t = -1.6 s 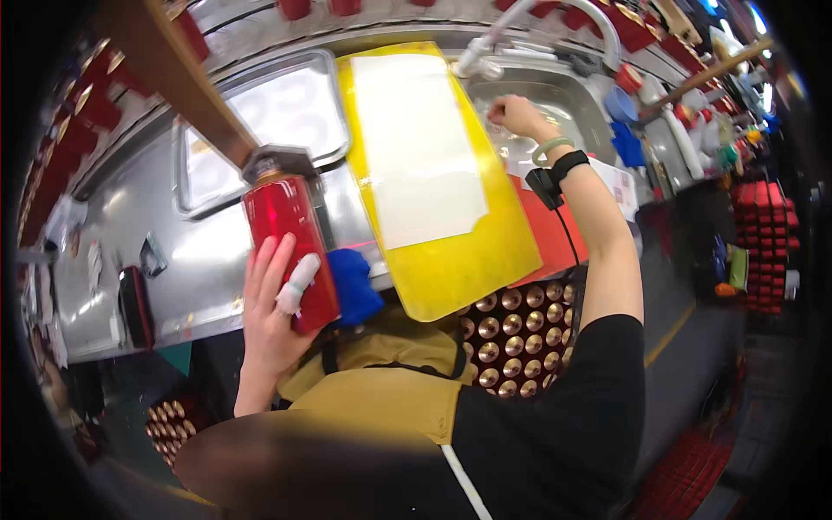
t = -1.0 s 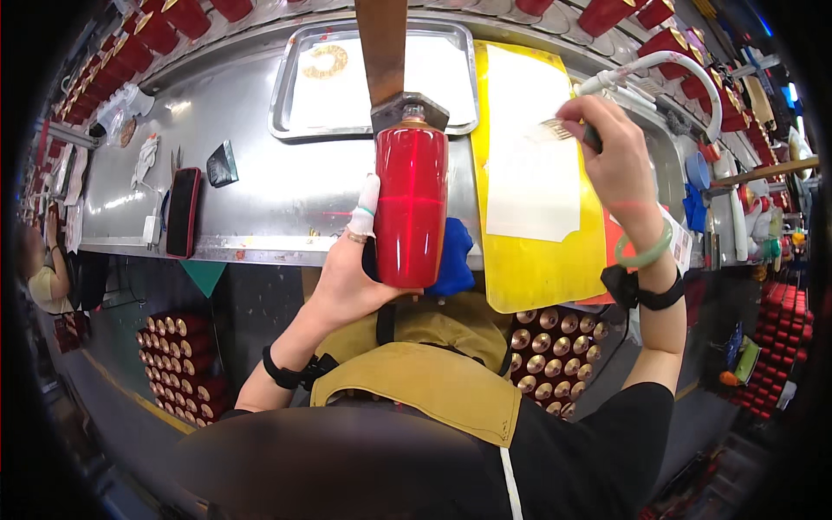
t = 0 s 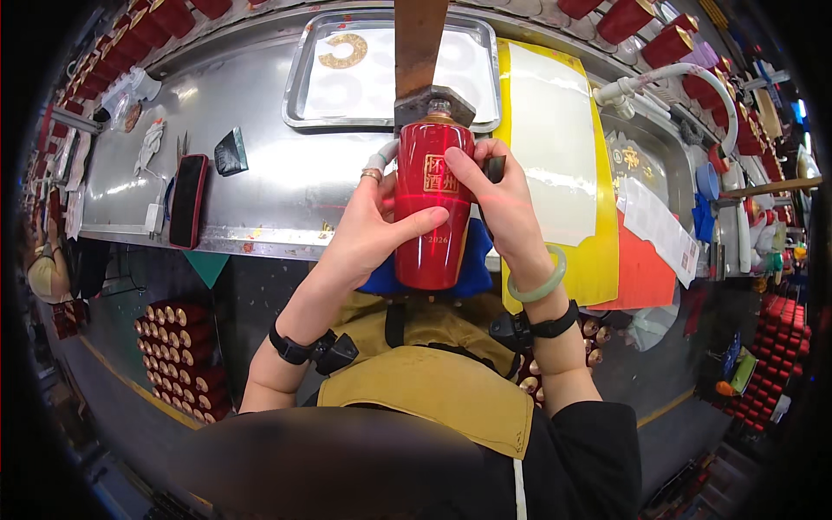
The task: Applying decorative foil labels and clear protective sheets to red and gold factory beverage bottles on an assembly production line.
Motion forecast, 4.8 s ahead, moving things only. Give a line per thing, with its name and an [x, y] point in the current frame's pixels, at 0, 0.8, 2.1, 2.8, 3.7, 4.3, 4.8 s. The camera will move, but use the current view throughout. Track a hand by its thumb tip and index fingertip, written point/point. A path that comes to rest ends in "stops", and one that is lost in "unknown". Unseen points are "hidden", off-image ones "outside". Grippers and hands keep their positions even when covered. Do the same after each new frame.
dark squeegee card: [494, 168] [495, 174] [497, 173] [456, 286] [457, 282] [491, 241] [437, 144]
left hand: [444, 211]/[407, 147] [444, 212]/[408, 148] [441, 214]/[405, 144] [443, 219]/[415, 164] stops
right hand: [449, 152]/[472, 160] [448, 158]/[468, 161] [468, 161]/[471, 157] [458, 266]/[454, 246] [455, 263]/[456, 244] [496, 229]/[486, 213] [454, 150]/[444, 131]

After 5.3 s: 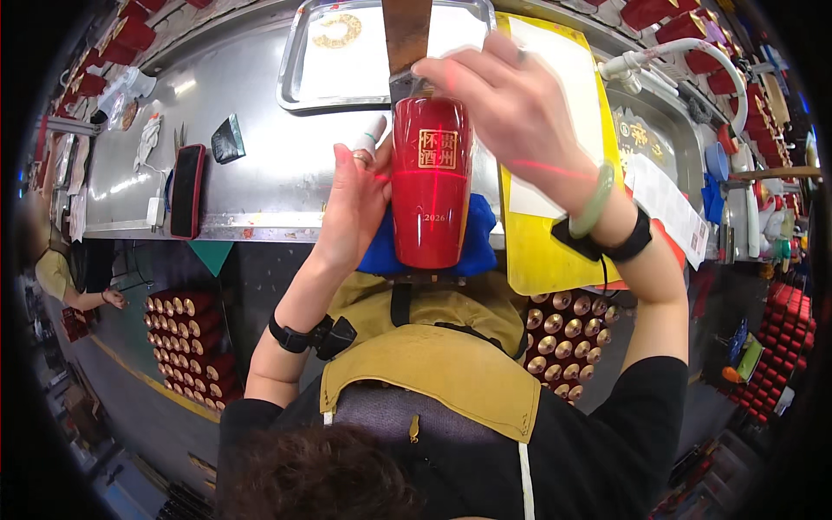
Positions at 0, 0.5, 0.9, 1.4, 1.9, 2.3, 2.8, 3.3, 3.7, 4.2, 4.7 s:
red bottle with gold top: [432, 179] [435, 173] [435, 173] [435, 173] [453, 183] [611, 244] [576, 423] [477, 375] [483, 373] hidden hidden
dark squeegee card: [426, 86] [435, 101] [436, 123] [462, 92] [486, 63] [669, 217] hidden hidden hidden hidden hidden
blue cloth: [468, 244] [468, 244] [468, 244] [468, 244] [468, 244] [468, 244] [468, 244] [468, 244] [468, 244] [457, 226] [461, 232]
blank white backing sheet: [569, 91] [569, 91] [569, 91] [569, 91] [569, 91] [569, 91] [569, 91] [569, 91] [569, 91] [616, 162] [558, 124]
left hand: [329, 141]/[389, 122] [277, 147]/[345, 118] [291, 136]/[356, 115] [302, 135]/[365, 125] [445, 162]/[436, 151] [543, 283]/[557, 167] [599, 243]/[635, 222] [593, 270]/[623, 249] [535, 236]/[572, 202] [430, 204]/[434, 168] [441, 218]/[444, 185]
right hand: [448, 120]/[433, 100] [464, 128]/[435, 123] [463, 163]/[443, 149] [443, 251]/[417, 254] [458, 64]/[464, 48] [640, 221]/[629, 182] [584, 433]/[586, 433] [464, 383]/[468, 382] [499, 376]/[497, 377] [609, 193]/[609, 193] [562, 148]/[564, 158]

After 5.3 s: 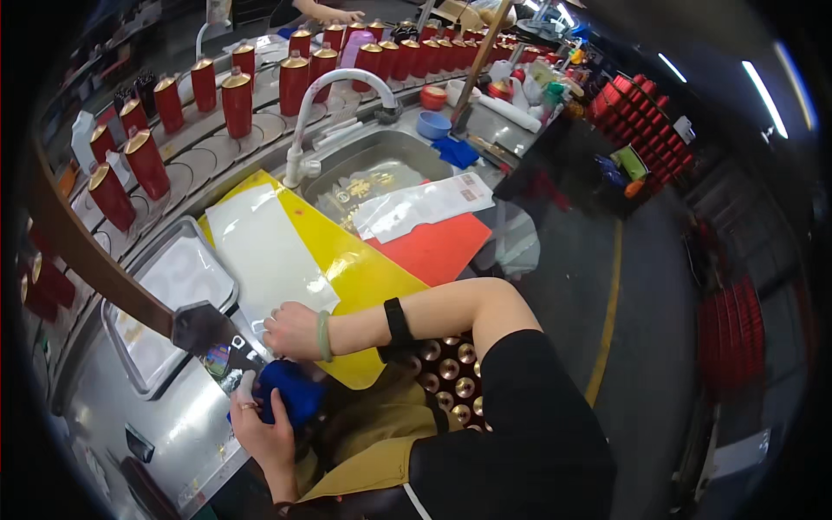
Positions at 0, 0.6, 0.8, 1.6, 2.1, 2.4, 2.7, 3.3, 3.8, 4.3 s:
blank white backing sheet: [266, 260] [266, 211] [316, 178] hidden hidden hidden hidden hidden hidden hidden
long white label strips: [422, 205] [422, 205] [422, 205] [422, 205] [402, 197] [399, 199] [398, 199] [390, 198] [456, 138] [401, 239]
right hand: [289, 343]/[283, 334] [295, 241]/[291, 231] [371, 179]/[357, 161] [492, 234]/[497, 229] [469, 189]/[477, 189] [455, 184]/[462, 187] [453, 176]/[451, 174] [389, 186]/[375, 182] [481, 110]/[476, 114] [447, 178]/[447, 171]

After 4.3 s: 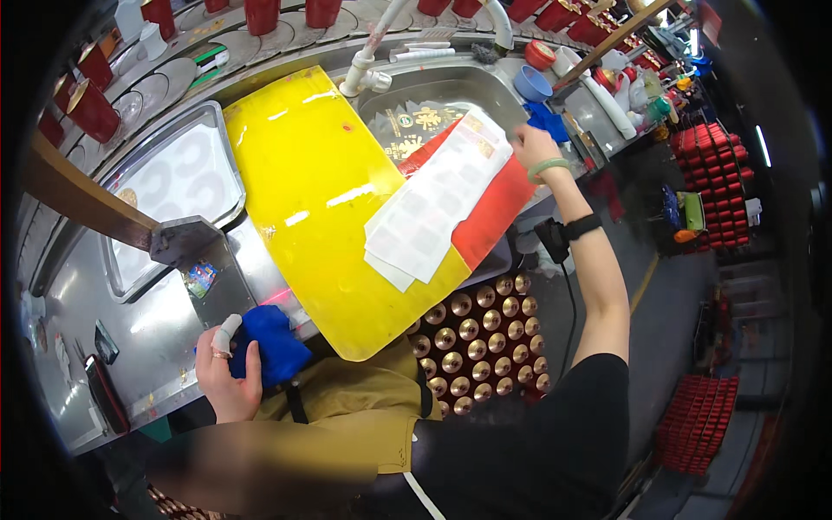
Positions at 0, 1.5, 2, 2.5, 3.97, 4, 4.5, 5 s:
blue cloth: [270, 344] [242, 356] [242, 356] [259, 357] [268, 381] [267, 376] [264, 363] [261, 345]
long white label strips: [438, 199] [448, 222] stops
red plastic mat: [491, 208] [496, 240] stops
stack of gold decal sheets: hidden [422, 128] [422, 128] [422, 128] [426, 123] [428, 122] [492, 108] [494, 98]
left hand: [247, 346]/[233, 320] [353, 357]/[354, 338] [342, 371]/[340, 345] [274, 362]/[248, 340] [281, 389]/[234, 361] [280, 384]/[236, 353] [290, 358]/[257, 332] [275, 337]/[245, 296]
right hand: [511, 143]/[513, 135] [544, 202]/[544, 210] [549, 195]/[553, 195] [486, 130]/[496, 138] [457, 137]/[466, 137] [458, 136]/[467, 136] [518, 97]/[520, 96] [539, 79]/[529, 67]

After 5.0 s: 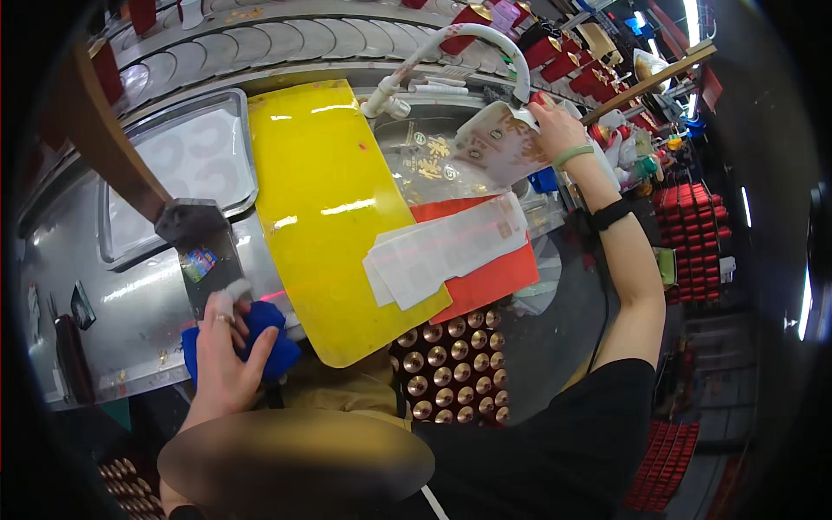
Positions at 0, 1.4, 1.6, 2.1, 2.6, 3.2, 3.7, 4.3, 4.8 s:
blue cloth: [250, 342] [250, 354] [250, 354] [250, 354] [250, 354] [249, 352] [252, 360] [253, 372] [252, 371]
stack of gold decal sheets: [501, 143] [312, 142] stops
translucent decal sheet: hidden [392, 224] [396, 224] [433, 92] [325, 153] [329, 147] stops
bunch of gold decal sheets: [429, 159] [429, 159] [429, 159] [429, 159] [429, 159] [429, 159] [429, 159] [429, 159] [408, 155]
left hand: [269, 335]/[244, 290] [348, 239]/[313, 208] [364, 245]/[335, 209] [352, 221]/[330, 215] [291, 223]/[271, 207] [209, 332]/[192, 296] [215, 342]/[200, 307] [218, 350]/[207, 317] [217, 349]/[206, 317]
right hand: [540, 129]/[533, 116] [415, 196]/[411, 181] [416, 195]/[420, 192] [476, 79]/[473, 63] [382, 193]/[377, 178] [448, 162]/[463, 148] [468, 163]/[467, 158] [457, 190]/[463, 193] [419, 182]/[425, 190]

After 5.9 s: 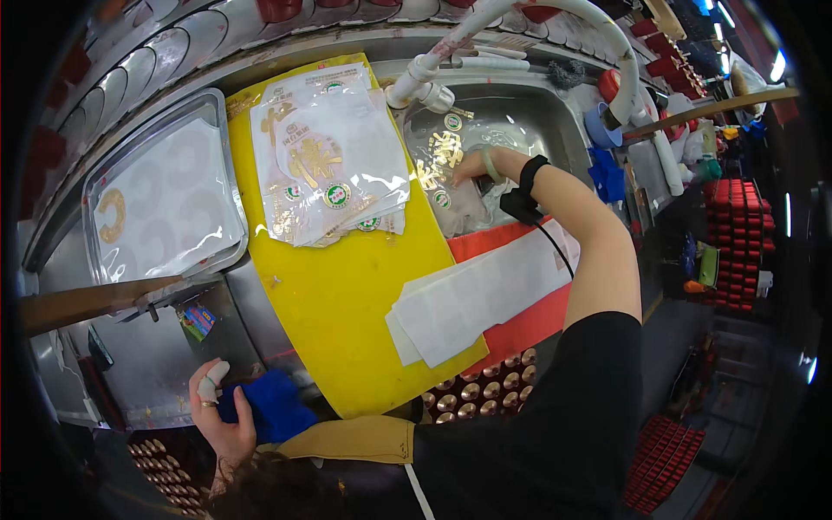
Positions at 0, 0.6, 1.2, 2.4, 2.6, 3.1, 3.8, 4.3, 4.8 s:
blue cloth: [272, 406] [272, 396] [274, 386] [271, 378] [273, 377] [273, 384] [264, 389] stops
bunch of gold decal sheets: [449, 162] [486, 161] [544, 131] [361, 188] stops
clear gold-printed decal film: hidden hidden [462, 189] [462, 189] [462, 189] [459, 161] [464, 186] [436, 225] [437, 239]
left hand: [233, 393]/[222, 367] [235, 386]/[226, 366] [236, 384]/[226, 364] [241, 384]/[227, 363] [242, 381]/[230, 360] [241, 385]/[230, 362] [144, 363]/[125, 339] [165, 31]/[128, 2] outside
right hand: [449, 185]/[455, 188] [539, 166]/[548, 156] [576, 155]/[576, 147] [348, 225]/[340, 196] [451, 132]/[458, 118] [473, 140]/[497, 148] [484, 156]/[489, 149] [468, 239]/[477, 231] [456, 223]/[464, 224]

